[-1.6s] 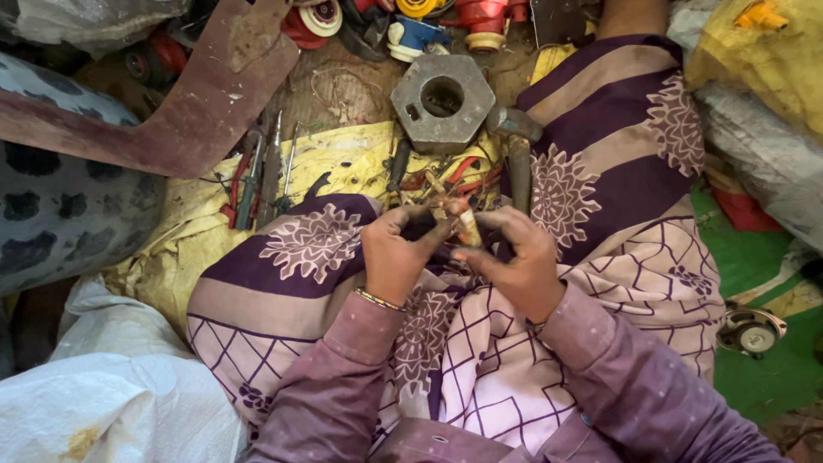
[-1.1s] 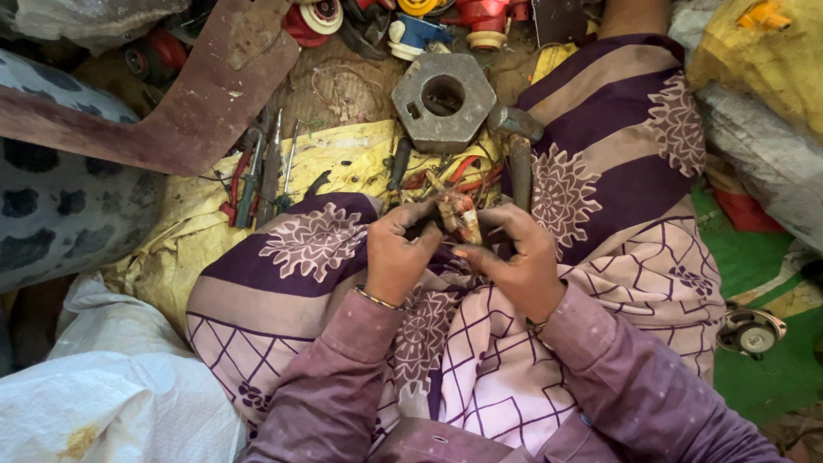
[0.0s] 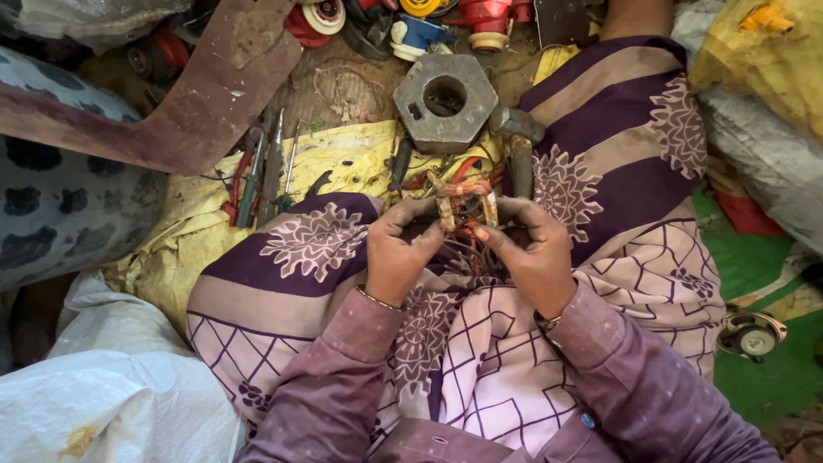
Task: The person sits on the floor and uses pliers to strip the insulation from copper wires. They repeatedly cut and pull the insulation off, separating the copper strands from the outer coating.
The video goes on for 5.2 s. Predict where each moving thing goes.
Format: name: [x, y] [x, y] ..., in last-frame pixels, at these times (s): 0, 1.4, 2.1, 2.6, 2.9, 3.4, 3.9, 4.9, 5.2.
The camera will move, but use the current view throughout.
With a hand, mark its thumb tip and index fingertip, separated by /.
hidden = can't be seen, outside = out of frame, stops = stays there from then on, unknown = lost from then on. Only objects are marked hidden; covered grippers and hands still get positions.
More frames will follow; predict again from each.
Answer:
copper wire coil bundle with cream insulation: [467, 210] [449, 226] [469, 209] [470, 224] [467, 230] [460, 227] [468, 238] [469, 226] [465, 229]
left hand: [444, 222]/[441, 206] [443, 226]/[429, 214] [446, 228]/[443, 221] [453, 232]/[448, 229] [461, 242]/[455, 237] [455, 232]/[445, 227] [455, 240]/[476, 209] [456, 224]/[454, 211] [447, 216]/[454, 211]
right hand: [480, 231]/[489, 207] [446, 270]/[468, 236] [495, 213]/[493, 204] [499, 210]/[482, 205] [486, 224]/[489, 204] [478, 230]/[463, 218] [475, 232]/[467, 225] [505, 204]/[486, 200] [484, 225]/[480, 199]

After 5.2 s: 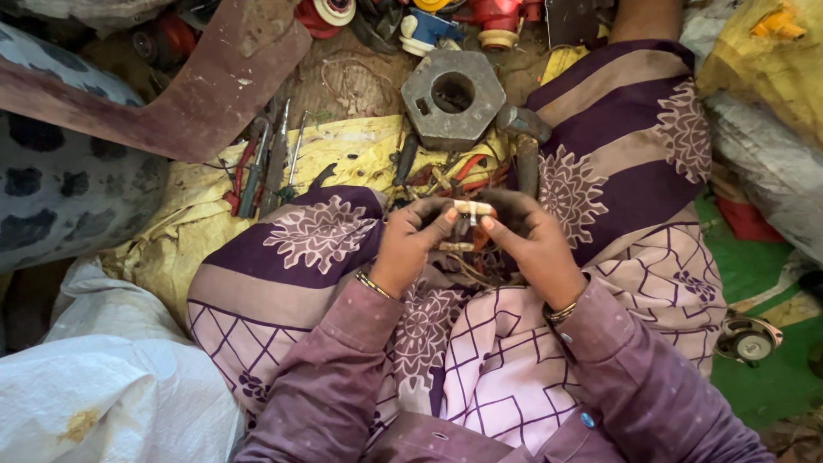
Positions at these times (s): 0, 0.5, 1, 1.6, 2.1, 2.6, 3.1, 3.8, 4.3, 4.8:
copper wire coil bundle with cream insulation: [471, 228] [470, 221] [465, 222] [476, 242] [472, 258] [480, 246] [444, 224] [448, 245] [451, 245] [468, 236]
cream insulation paper scrap: [473, 207] [468, 207] [468, 213] [481, 230] [475, 262] [496, 224] [459, 212] [461, 243] [464, 243] [493, 215]
left hand: [453, 213]/[460, 209] [472, 226]/[467, 207] [462, 219]/[461, 220] [471, 236]/[461, 228] [472, 254]/[470, 211] [468, 242]/[465, 231] [440, 216]/[435, 197] [462, 238]/[453, 211] [463, 236]/[454, 208] [477, 247]/[468, 217]
right hand: [490, 224]/[487, 198] [477, 225]/[488, 207] [474, 234]/[482, 220] [493, 221]/[477, 222] [485, 255]/[467, 253] [504, 220]/[511, 214] [467, 249]/[458, 229] [480, 247]/[461, 247] [482, 232]/[465, 242] [496, 219]/[502, 209]

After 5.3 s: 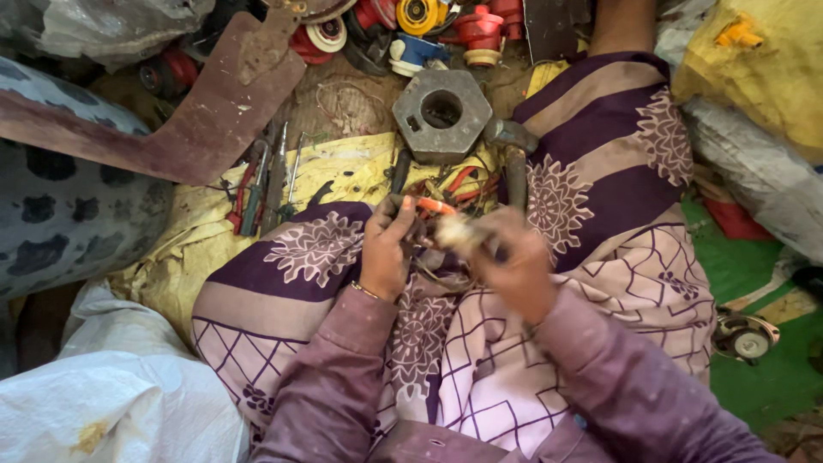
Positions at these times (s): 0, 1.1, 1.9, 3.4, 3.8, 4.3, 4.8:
copper wire coil bundle with cream insulation: [431, 221] [430, 202] [428, 203] [478, 215] [462, 205] [445, 233] [455, 246]
left hand: [407, 195]/[416, 203] [407, 188]/[413, 187] [408, 185]/[414, 192] [446, 203]/[463, 193] [427, 196]/[438, 206] [430, 199]/[438, 214] [450, 221]/[451, 225]
right hand: [466, 250]/[471, 231] [396, 306]/[392, 297] [414, 367]/[401, 346] [524, 222]/[528, 211] [571, 181]/[558, 187] [539, 197]/[553, 170] [475, 243]/[472, 234]

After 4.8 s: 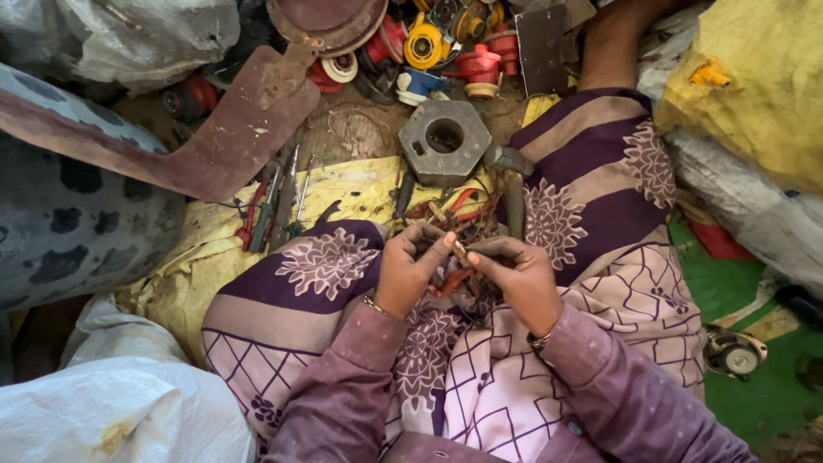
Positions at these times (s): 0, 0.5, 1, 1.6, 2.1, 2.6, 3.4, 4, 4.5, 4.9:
copper wire coil bundle with cream insulation: [454, 264] [454, 252] [464, 241] [456, 244] [455, 242] [459, 242] [458, 241] [465, 242] [462, 242] [458, 241]
left hand: [449, 240]/[449, 244] [430, 235]/[445, 238] [436, 231]/[438, 230] [456, 252]/[456, 252] [448, 249]/[449, 242] [456, 252]/[460, 249] [452, 255]/[452, 249] [453, 259]/[462, 246] [459, 259]/[455, 251] [438, 250]/[443, 242]
right hand: [473, 261]/[470, 253] [469, 268]/[469, 251] [475, 262]/[480, 243] [473, 270]/[472, 253] [467, 278]/[466, 255] [469, 270]/[472, 254] [472, 275]/[461, 255] [471, 270]/[475, 257] [474, 276]/[465, 259] [465, 277]/[472, 260]

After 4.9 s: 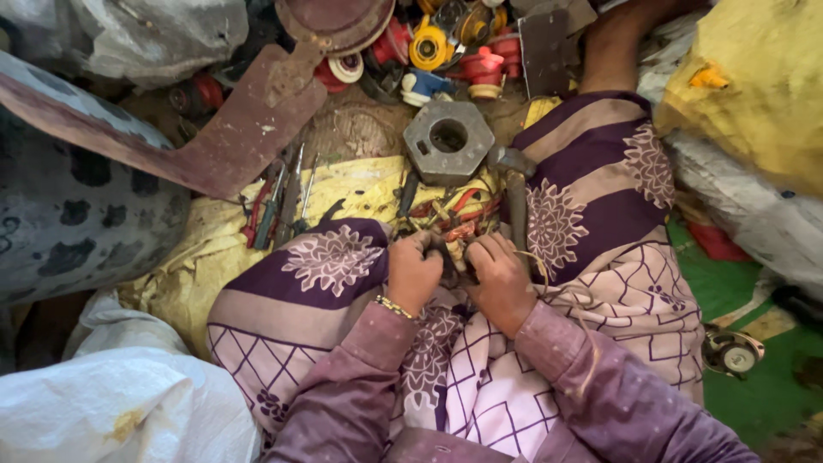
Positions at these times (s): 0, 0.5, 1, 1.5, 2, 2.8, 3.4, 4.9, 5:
copper wire coil bundle with cream insulation: [457, 240] [466, 234] [468, 240] [465, 242] [442, 242] [437, 243] [445, 245] stops
left hand: [437, 250]/[442, 242] [434, 241]/[441, 227] [414, 221]/[419, 211] [424, 219]/[437, 229] [413, 218]/[447, 203] [429, 230]/[442, 208] [439, 242]/[444, 216] [440, 238]/[446, 209] [444, 249]/[449, 209]
right hand: [464, 276]/[471, 259] [470, 252]/[473, 239] [498, 228]/[480, 226] [494, 233]/[477, 230] [458, 268]/[451, 249] [451, 276]/[451, 255] [456, 275]/[460, 263] [460, 272]/[462, 255] [465, 270]/[468, 250]

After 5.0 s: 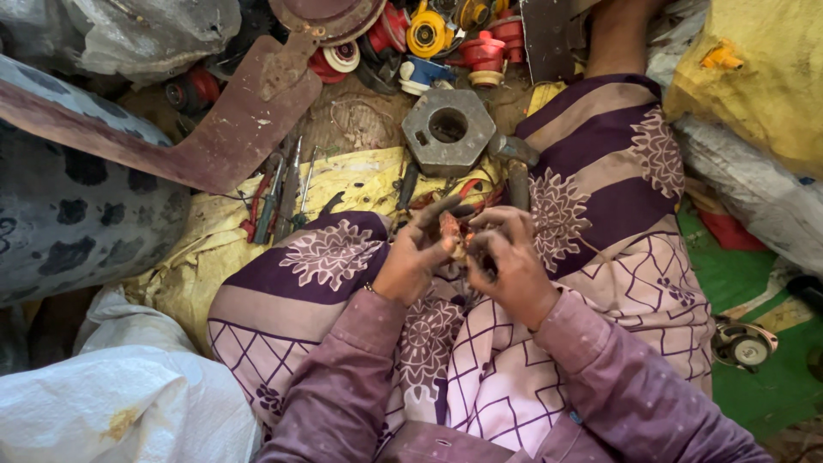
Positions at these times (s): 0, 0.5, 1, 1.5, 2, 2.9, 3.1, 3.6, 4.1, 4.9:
copper wire coil bundle with cream insulation: [454, 235] [444, 224] [453, 230] [446, 227] [449, 228] [477, 223] [481, 219] [470, 221] [473, 221] [466, 226]
left hand: [450, 241]/[455, 200] [433, 226]/[437, 187] [450, 243]/[450, 193] [446, 235]/[443, 197] [443, 223]/[444, 198] [462, 235]/[462, 224] [471, 244]/[464, 229] [459, 238]/[459, 233] [450, 229]/[446, 229] [432, 215]/[433, 206]
right hand: [471, 262]/[474, 243] [459, 268]/[467, 259] [467, 261]/[469, 250] [458, 268]/[462, 253] [467, 255]/[470, 229] [473, 248]/[484, 238] [474, 247]/[486, 236] [470, 250]/[477, 234] [486, 235]/[479, 225] [473, 251]/[474, 240]

